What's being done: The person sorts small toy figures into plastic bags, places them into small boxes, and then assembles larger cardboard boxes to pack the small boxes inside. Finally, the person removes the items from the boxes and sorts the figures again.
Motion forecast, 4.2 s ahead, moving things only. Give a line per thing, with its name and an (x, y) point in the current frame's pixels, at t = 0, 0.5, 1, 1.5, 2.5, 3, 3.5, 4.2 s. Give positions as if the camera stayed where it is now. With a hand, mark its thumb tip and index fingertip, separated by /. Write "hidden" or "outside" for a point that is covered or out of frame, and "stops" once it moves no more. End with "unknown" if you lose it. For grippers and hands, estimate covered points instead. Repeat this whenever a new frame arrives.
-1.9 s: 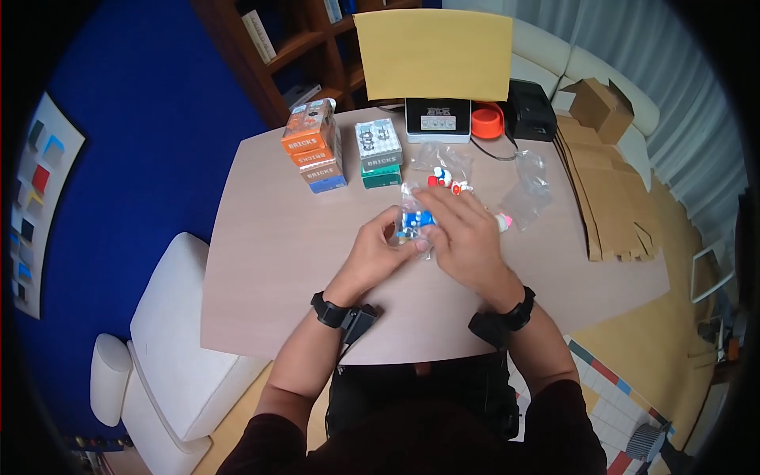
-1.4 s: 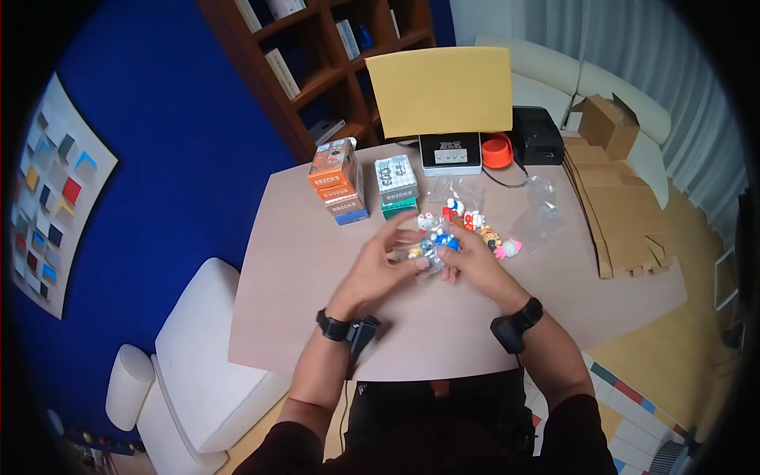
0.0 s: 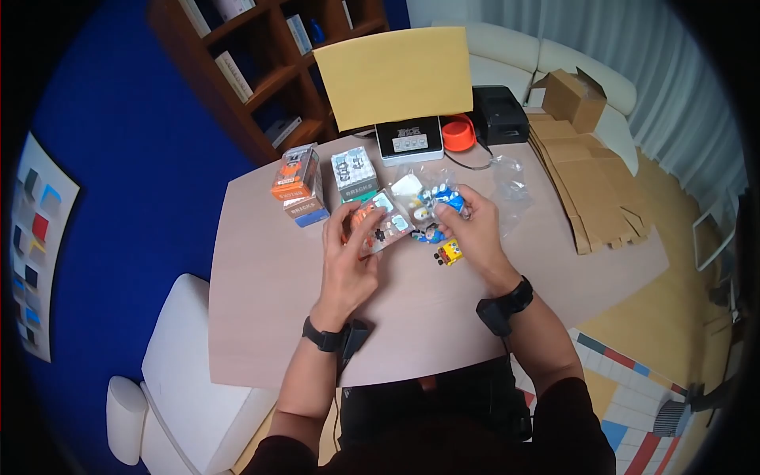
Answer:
clear plastic bag of blue and white toy figures: (438, 202) (423, 210) (422, 221) hidden hidden hidden hidden hidden
orange BRICKS box: (381, 223) (394, 232) (396, 235) (395, 235) (394, 232) (396, 233) (394, 233) (387, 231)
left hand: (371, 258)/(380, 213) (385, 260)/(386, 207) (384, 262)/(391, 212) (386, 261)/(389, 211) (394, 262)/(392, 217) (392, 262)/(397, 222) (392, 262)/(395, 219) (395, 260)/(393, 215)
right hand: (438, 206)/(437, 201) (429, 215)/(421, 219) (421, 224)/(417, 211) (423, 230)/(416, 212) (424, 224)/(419, 202) (428, 226)/(416, 197) (419, 223)/(408, 201) (418, 226)/(407, 194)

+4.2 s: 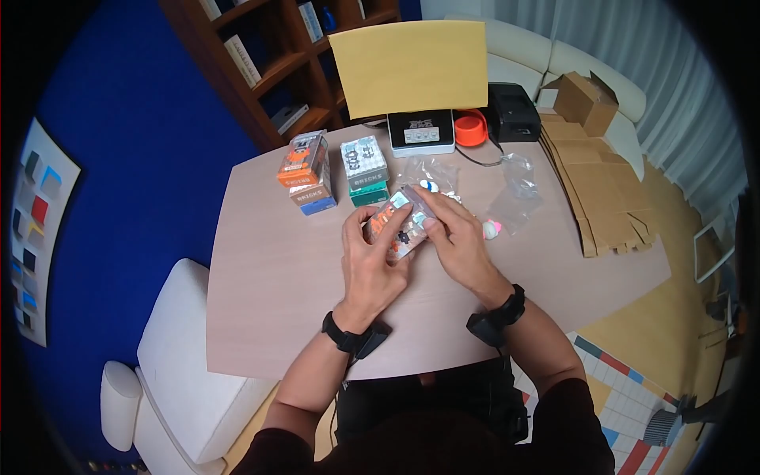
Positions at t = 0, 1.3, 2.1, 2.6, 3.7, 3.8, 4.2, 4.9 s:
orange BRICKS box: (399, 223) (401, 229) (405, 228) (389, 222) (354, 150) stops
clear plastic bag: (520, 178) (520, 178) (520, 178) (520, 178) (520, 178) (520, 178) (523, 174) (514, 194)
left hand: (404, 253)/(406, 207) (403, 257)/(412, 207) (408, 255)/(407, 203) (400, 250)/(384, 195) (379, 177)/(363, 136) (381, 177)/(369, 134) (383, 216)/(382, 196) (379, 227)/(386, 210)
right hand: (430, 220)/(420, 187) (423, 220)/(416, 193) (416, 237)/(413, 194) (414, 242)/(409, 201) (484, 193)/(478, 177) (499, 190)/(494, 169) (493, 199)/(491, 179) (527, 184)/(527, 177)

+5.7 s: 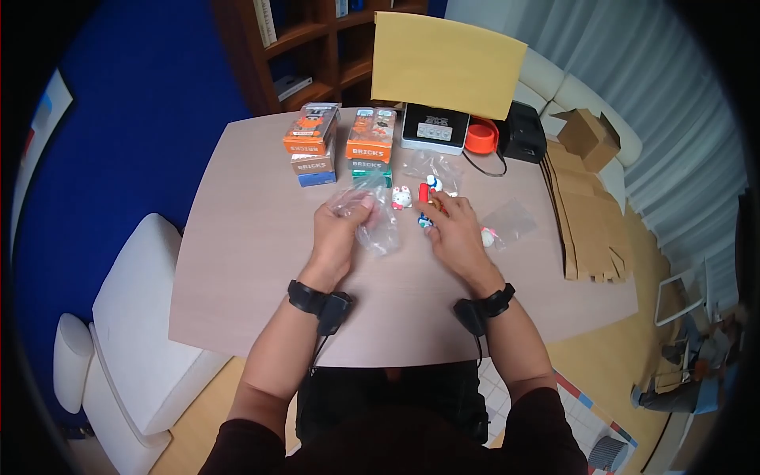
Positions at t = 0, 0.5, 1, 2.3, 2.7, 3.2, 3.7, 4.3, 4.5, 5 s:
clear plastic bag: (372, 216) (386, 237) (394, 262) (392, 266) (420, 243) (396, 223) (408, 229) (408, 242) (404, 257) (402, 260)
brown toy figure: (436, 203) (441, 202) (416, 232) (399, 263) (413, 254) (388, 238) (382, 233) (386, 242) (387, 269) (388, 270)
blue toy figure: (425, 221) (425, 221) (425, 221) (425, 221) (428, 223) (432, 226) (458, 201) (429, 226) (422, 232) (412, 252)
left hand: (370, 201)/(369, 195) (404, 230)/(398, 212) (414, 255)/(407, 237) (409, 220)/(422, 213) (417, 243)/(428, 234) (398, 222)/(405, 208) (409, 244)/(409, 219) (414, 249)/(414, 232) (413, 237)/(419, 236) (411, 227)/(422, 233)
right hand: (435, 227)/(425, 208) (451, 206)/(449, 194) (432, 220)/(426, 212) (411, 258)/(401, 241) (437, 230)/(432, 212) (444, 232)/(435, 211) (456, 212)/(457, 191) (439, 229)/(432, 206) (430, 230)/(429, 207) (424, 245)/(422, 230)

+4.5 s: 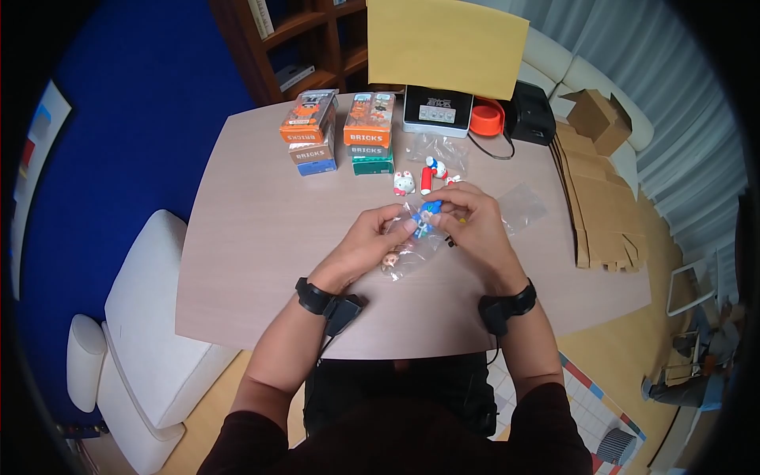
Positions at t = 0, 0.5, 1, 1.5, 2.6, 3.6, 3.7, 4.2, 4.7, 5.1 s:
clear plastic bag: (407, 245) (406, 247) (409, 227) (360, 210) (404, 226) (402, 239) (400, 238) (406, 222) (411, 236) (408, 231)
brown toy figure: (389, 258) (391, 259) (390, 241) (355, 229) hidden (386, 252) (386, 251) (398, 239) (400, 254) (404, 247)
blue toy figure: (425, 218) (416, 239) (414, 232) (365, 219) (398, 247) (404, 249) (405, 248) (414, 237) (412, 251) (418, 240)
white and pink cat figure: (404, 183) (404, 183) (404, 183) (404, 183) (432, 198) (411, 217) (407, 216) (404, 215) (411, 213) (403, 223)
left hand: (414, 224)/(421, 223) (411, 214)/(425, 220) (396, 199)/(412, 200) (335, 176)/(359, 183) (410, 230)/(410, 200) (403, 208)/(411, 196) (398, 204)/(408, 195) (384, 193)/(396, 180) (407, 213)/(414, 199) (394, 206)/(401, 206)
right hand: (433, 217)/(430, 192) (426, 233)/(424, 216) (430, 243)/(411, 201) (425, 211)/(412, 180) (433, 210)/(429, 180) (419, 231)/(407, 202) (419, 231)/(405, 200) (430, 217)/(416, 189) (431, 214)/(424, 193) (432, 211)/(425, 199)

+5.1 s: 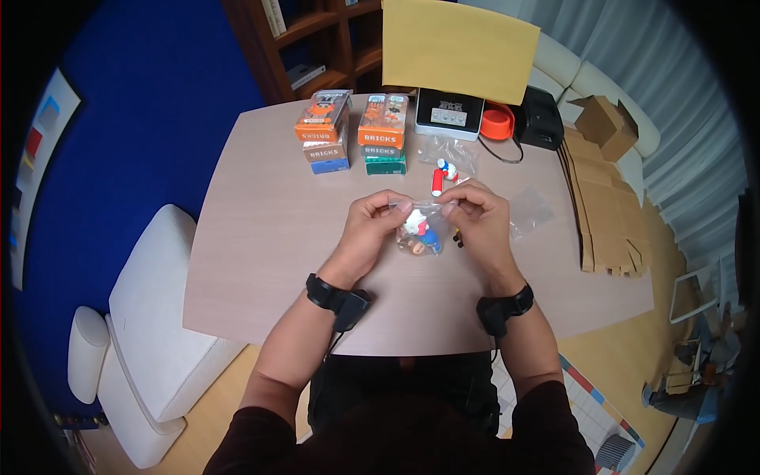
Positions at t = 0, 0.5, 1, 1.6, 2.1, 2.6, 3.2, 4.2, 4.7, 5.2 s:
orange BRICKS box: (323, 115) (323, 115) (323, 115) (323, 115) (323, 115) (323, 115) (316, 94) (424, 204) stops
clear plastic bag: (420, 230) (401, 231) (431, 217) (422, 220) (419, 220) (428, 213) (435, 207) (462, 187) (453, 188) hidden
brown toy figure: (416, 246) (419, 241) (422, 235) (408, 219) (406, 221) (417, 213) (422, 209) hidden hidden hidden
blue toy figure: (430, 240) (433, 237) (436, 235) (430, 234) (423, 239) (429, 226) (435, 221) (458, 199) hidden hidden
white and pink cat figure: (416, 222) (401, 227) (445, 195) (429, 206) (428, 208) (443, 196) (446, 192) (474, 178) (454, 186) hidden
left hand: (407, 205)/(414, 206) (395, 209)/(401, 195) (434, 233)/(434, 193) (425, 232)/(424, 189) (424, 229)/(423, 196) (377, 171)/(368, 138) (323, 112)/(292, 93) (398, 185)/(409, 178) (414, 203)/(414, 184) (408, 199)/(410, 181)
right hand: (444, 212)/(437, 200) (407, 241)/(399, 204) (436, 205)/(444, 179) (421, 234)/(423, 195) (425, 227)/(425, 195) (436, 206)/(431, 190) (443, 204)/(441, 183) (467, 189)/(466, 167) (458, 199)/(460, 181) (456, 199)/(449, 186)

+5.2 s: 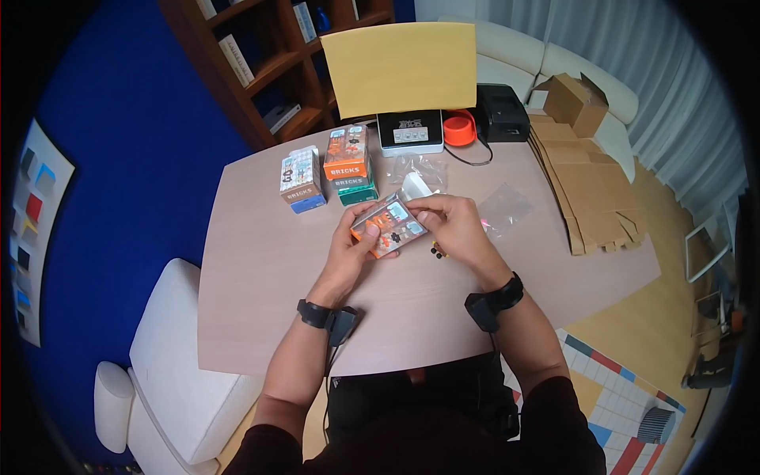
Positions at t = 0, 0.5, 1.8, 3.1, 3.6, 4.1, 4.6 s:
orange BRICKS box: (388, 228) (381, 222) (383, 219) (338, 132) stops
brown and white BRICKS box: (300, 175) (300, 175) (300, 175) (300, 175) (288, 176) (285, 178) (277, 206)
left hand: (375, 223)/(377, 205) (368, 218)/(366, 197) (371, 219)/(373, 200) (353, 148)/(333, 119) (309, 186)/(284, 167) (322, 191)/(287, 174) (289, 228)/(265, 207)
right hand: (420, 213)/(411, 203) (445, 188)/(438, 168) (406, 214)/(396, 184) (452, 190)/(452, 180) (451, 199)/(444, 189) (439, 209)/(433, 192) (448, 204)/(440, 191)

